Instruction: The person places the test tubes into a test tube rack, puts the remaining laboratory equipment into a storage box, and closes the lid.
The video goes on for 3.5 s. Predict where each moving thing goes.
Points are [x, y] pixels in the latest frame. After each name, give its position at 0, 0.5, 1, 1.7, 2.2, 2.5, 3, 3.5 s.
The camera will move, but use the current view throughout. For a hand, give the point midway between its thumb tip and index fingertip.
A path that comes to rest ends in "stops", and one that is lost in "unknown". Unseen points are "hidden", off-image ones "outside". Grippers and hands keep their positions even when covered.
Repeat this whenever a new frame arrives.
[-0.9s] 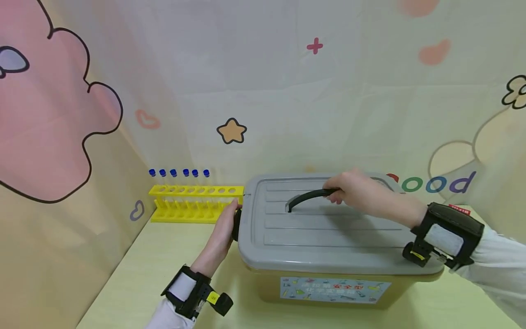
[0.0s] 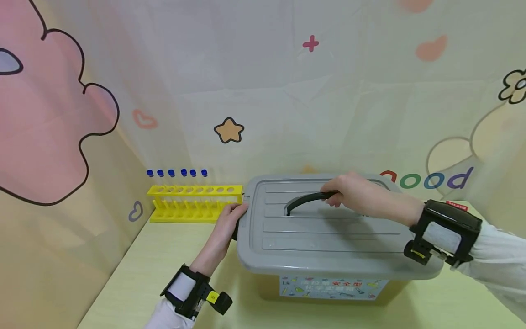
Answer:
left hand: [250, 201] [251, 201] [250, 202] [251, 202] [251, 203] [253, 205] [254, 204] [258, 209]
right hand: [325, 201] [322, 193] [324, 193] [385, 179] [400, 214] [403, 212] [398, 212] [399, 217]

